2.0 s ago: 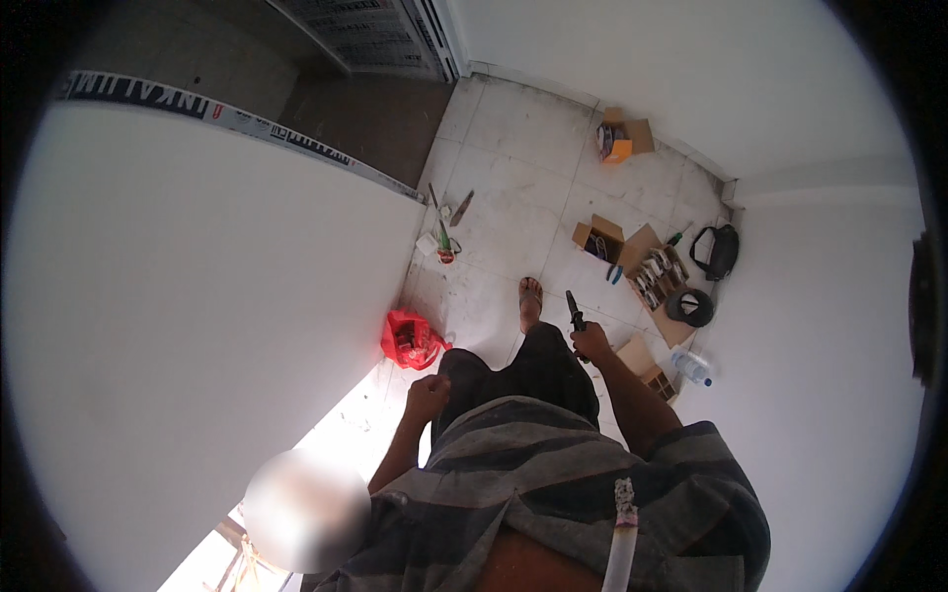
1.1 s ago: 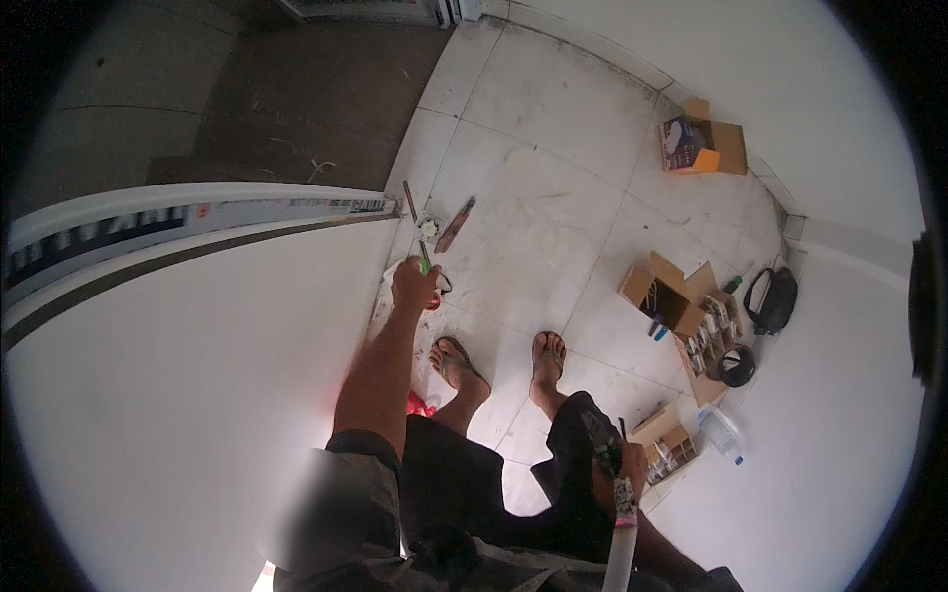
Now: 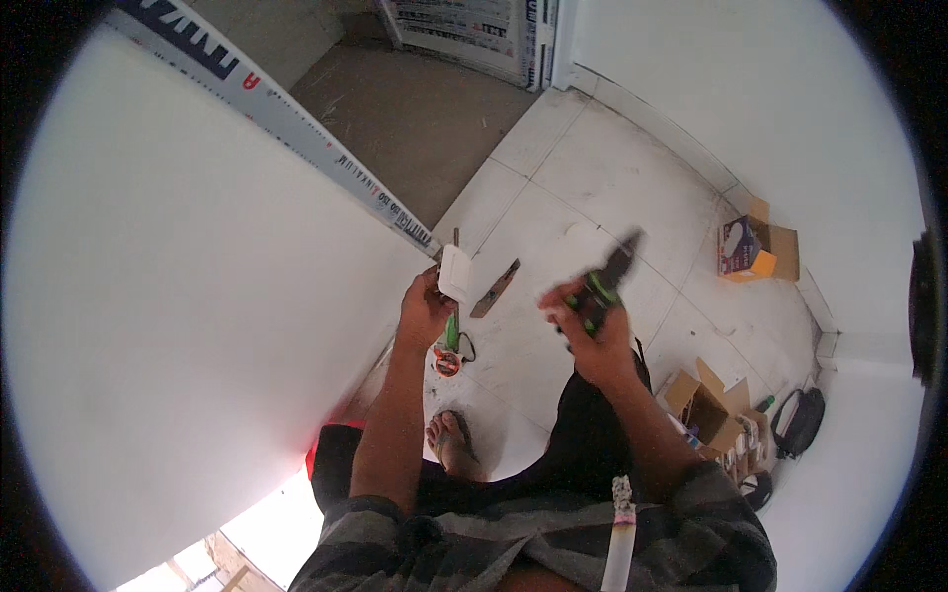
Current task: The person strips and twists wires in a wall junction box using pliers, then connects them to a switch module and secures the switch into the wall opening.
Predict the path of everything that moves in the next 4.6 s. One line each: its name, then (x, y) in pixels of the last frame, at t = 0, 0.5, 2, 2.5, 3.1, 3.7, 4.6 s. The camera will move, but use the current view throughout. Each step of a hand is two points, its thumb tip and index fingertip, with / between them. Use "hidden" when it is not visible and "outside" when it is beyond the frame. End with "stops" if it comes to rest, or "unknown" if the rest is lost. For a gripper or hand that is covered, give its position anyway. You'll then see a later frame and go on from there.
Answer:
green and black pliers: (601, 286) (455, 272) (414, 322) (485, 321) (484, 328) (548, 278) hidden
metal-framed switch module: (446, 278) (431, 296) (380, 383) (364, 389) (338, 448) (459, 410) outside
white switch cover plate: (456, 272) (438, 291) (407, 365) (421, 334) stops
left hand: (442, 282)/(442, 272) (423, 292)/(431, 273) (351, 366)/(365, 360) (327, 374)/(348, 356) (321, 416)/(341, 423) (453, 381)/(453, 390) outside/(365, 586)
right hand: (553, 309)/(561, 293) (431, 327)/(458, 269) (401, 364)/(408, 350) (478, 361)/(493, 319) (483, 349)/(499, 326) (496, 322)/(486, 280) unknown

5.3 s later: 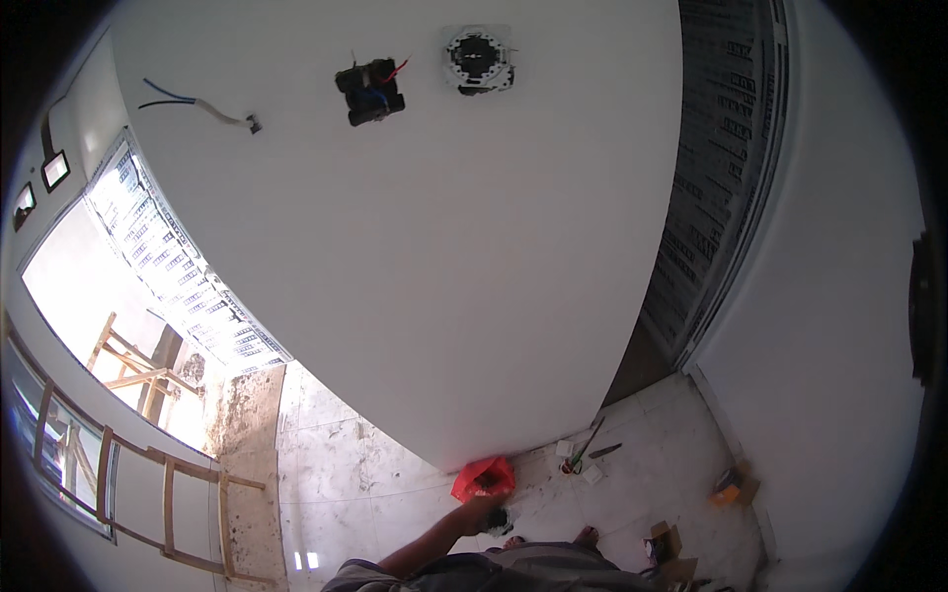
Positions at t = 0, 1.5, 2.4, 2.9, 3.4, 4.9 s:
green and black pliers: hidden (623, 529) (623, 567) outside (544, 433) (382, 125)
metal-framed switch module: (498, 521) (395, 461) (436, 453) (465, 490) (427, 468) (337, 256)
lit cigarette: hidden hidden (561, 500) outside (589, 501) (589, 501)
left hand: (505, 495)/(506, 501) (357, 459)/(417, 417) (415, 447)/(440, 422) (449, 474)/(473, 467) (406, 456)/(433, 448) (288, 240)/(327, 184)
right hand: (653, 540)/(652, 543) (611, 534)/(611, 541) (560, 585)/(530, 539) outside (531, 465)/(527, 440) (384, 124)/(363, 141)

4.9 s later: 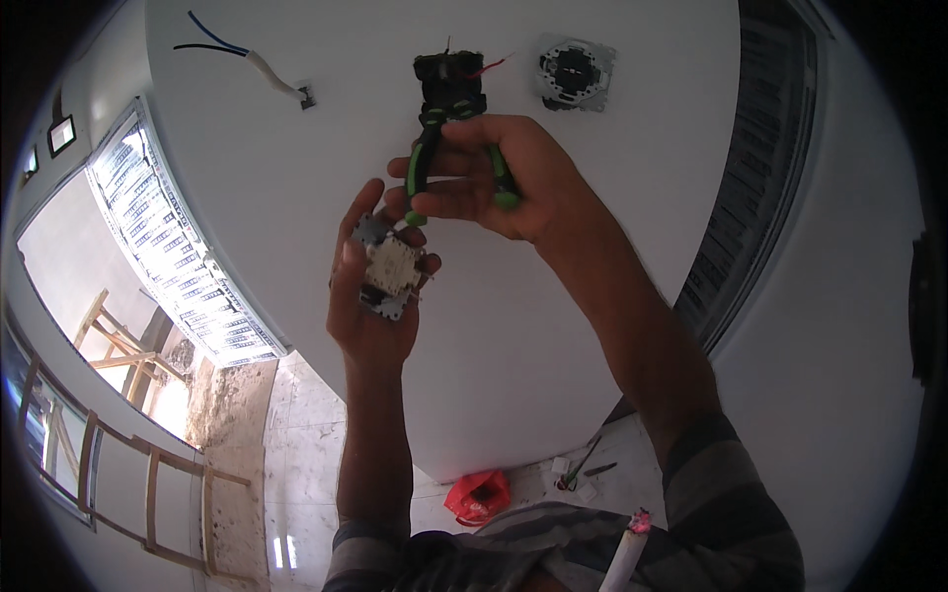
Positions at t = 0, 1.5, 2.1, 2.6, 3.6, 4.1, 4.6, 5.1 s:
green and black pliers: (452, 126) (452, 116) (449, 122) (456, 125) (465, 120) (462, 158) (496, 229) (514, 316)
metal-framed switch module: (390, 266) (408, 221) (398, 233) (392, 229) (423, 213) (389, 262) (418, 344) (449, 441)
left hand: (336, 243)/(379, 183) (383, 172)/(395, 136) (384, 192)/(391, 156) (414, 193)/(393, 158) (463, 190)/(423, 143) (362, 226)/(368, 197) (396, 310)/(411, 294) (433, 423)/(452, 419)
right hand: (456, 125)/(426, 140) (457, 126)/(425, 130) (454, 134)/(414, 145) (455, 130)/(430, 146) (462, 119)/(434, 140) (466, 192)/(425, 190) (500, 263)/(473, 248) (518, 345)/(499, 329)

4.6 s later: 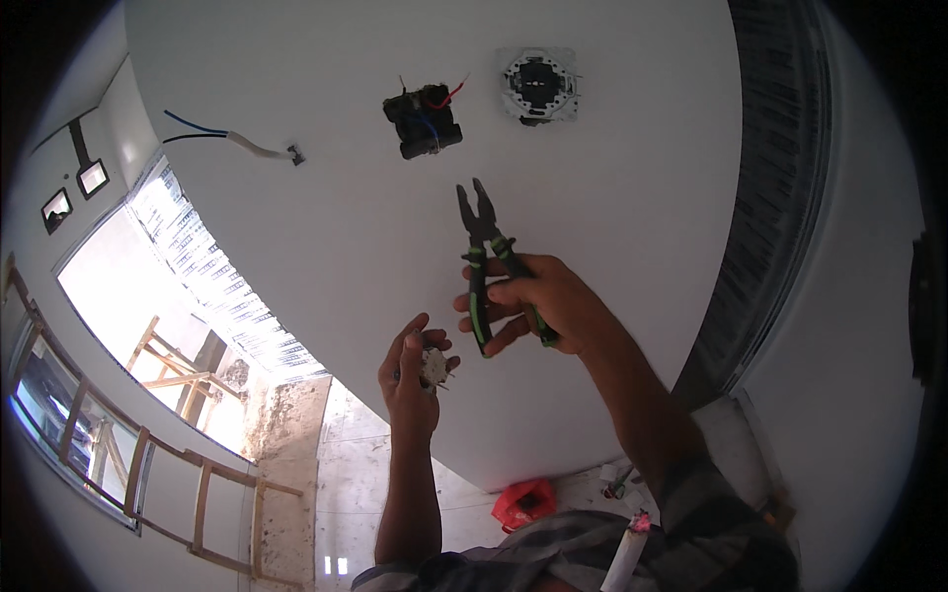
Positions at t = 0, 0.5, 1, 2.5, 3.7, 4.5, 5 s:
green and black pliers: (490, 255) (527, 335) (537, 364) (447, 159) (420, 192) (429, 189) (430, 187)
metal-framed switch module: (431, 367) (479, 455) (454, 431) (311, 224) (312, 182) (314, 272) (316, 262)
black wire: (404, 90) (404, 90) (404, 90) (404, 90) (372, 125) stops
left hand: (407, 337)/(424, 320) (463, 438)/(483, 434) (421, 420)/(455, 407) (252, 219)/(319, 190) (253, 174)/(311, 152) (245, 289)/(296, 218) (257, 265)/(302, 202)
right hand: (493, 289)/(472, 274) (531, 364)/(514, 348) (545, 389)/(525, 374) (460, 178)/(415, 190) (434, 229)/(400, 228) (448, 221)/(405, 218) (450, 214)/(409, 213)

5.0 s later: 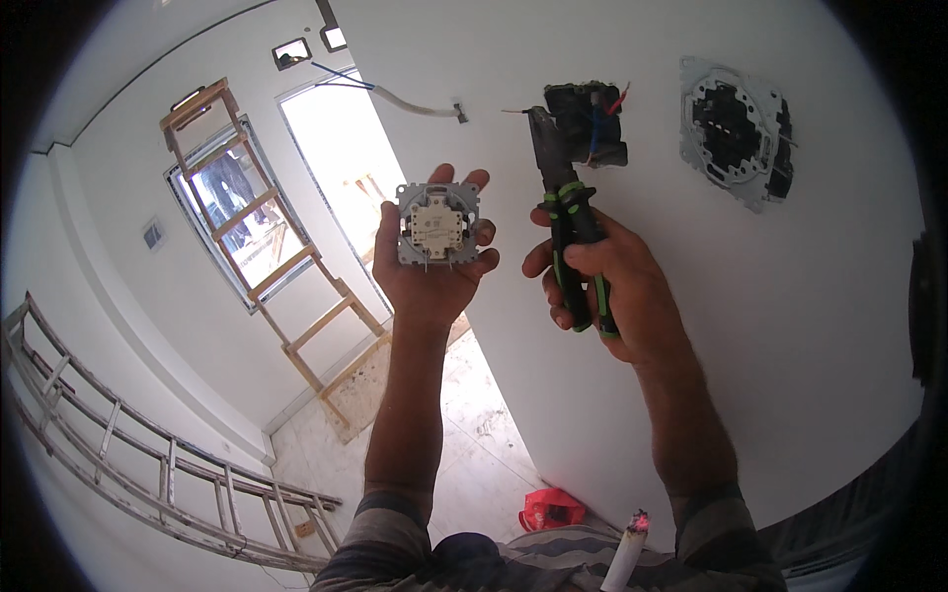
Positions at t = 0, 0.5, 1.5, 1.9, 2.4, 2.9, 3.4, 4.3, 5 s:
green and black pliers: (569, 204) (565, 202) (554, 201) (553, 195) (550, 195) (546, 201) (544, 204) (538, 211) (536, 206)
metal-framed switch module: (437, 225) (425, 225) (456, 152) (464, 140) (466, 132) (467, 135) (470, 132) stops
black wire: (530, 111) (533, 104) (527, 116) (534, 111) (530, 113) (530, 117) (523, 119) (509, 116) (510, 118)
left hand: (381, 208)/(444, 166) (332, 211)/(445, 181) (374, 98)/(478, 120) (377, 84)/(488, 110) (400, 83)/(485, 105) (420, 95)/(482, 91) (439, 108)/(469, 77) (421, 94)/(471, 79) (425, 100)/(472, 79)
right hand: (568, 245)/(540, 221) (568, 231)/(532, 219) (556, 228)/(530, 234) (546, 229)/(532, 243) (536, 243)/(528, 233) (532, 253)/(525, 231) (532, 267)/(524, 236) (539, 264)/(523, 251) (535, 260)/(518, 241)

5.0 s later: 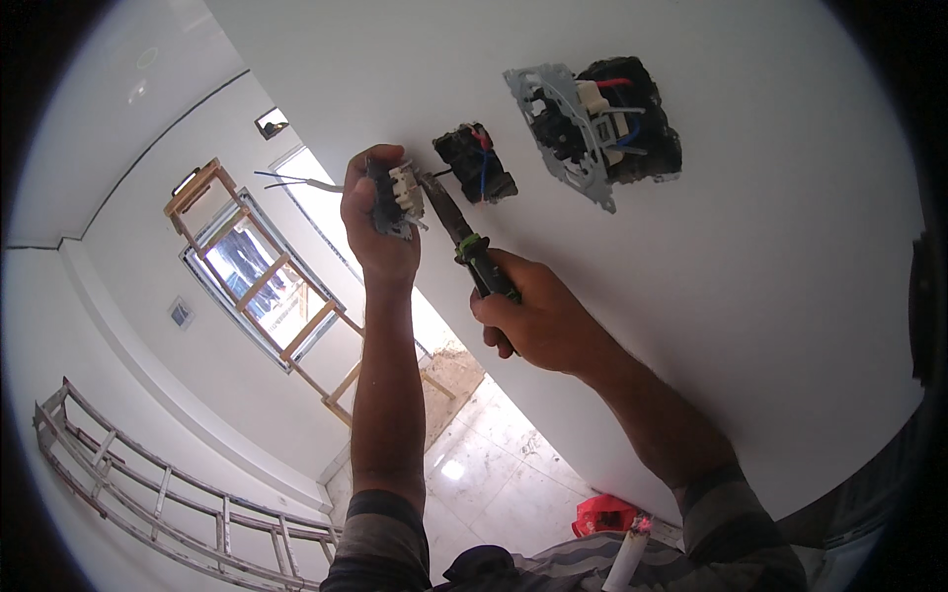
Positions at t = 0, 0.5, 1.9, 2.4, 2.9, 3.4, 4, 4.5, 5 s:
green and black pliers: (472, 252) (469, 248) (458, 249) (452, 248) (494, 243) (485, 243) (476, 242) stops
red wire: (483, 138) (483, 138) (483, 138) (483, 138) (483, 138) (457, 153) stops
left hand: (352, 187)/(392, 151) (356, 180)/(391, 155) (353, 179)/(392, 157) (350, 165)/(395, 171) (347, 163)/(405, 171) (343, 167)/(404, 163) (340, 168)/(400, 156) (345, 173)/(402, 151) (353, 171)/(391, 138)
right hand: (478, 303)/(466, 286) (479, 301)/(466, 276) (458, 302)/(462, 282) (447, 296)/(454, 292) (500, 310)/(458, 267) (483, 297)/(458, 270) (470, 286)/(474, 255) (471, 289)/(477, 255) (473, 297)/(483, 250)

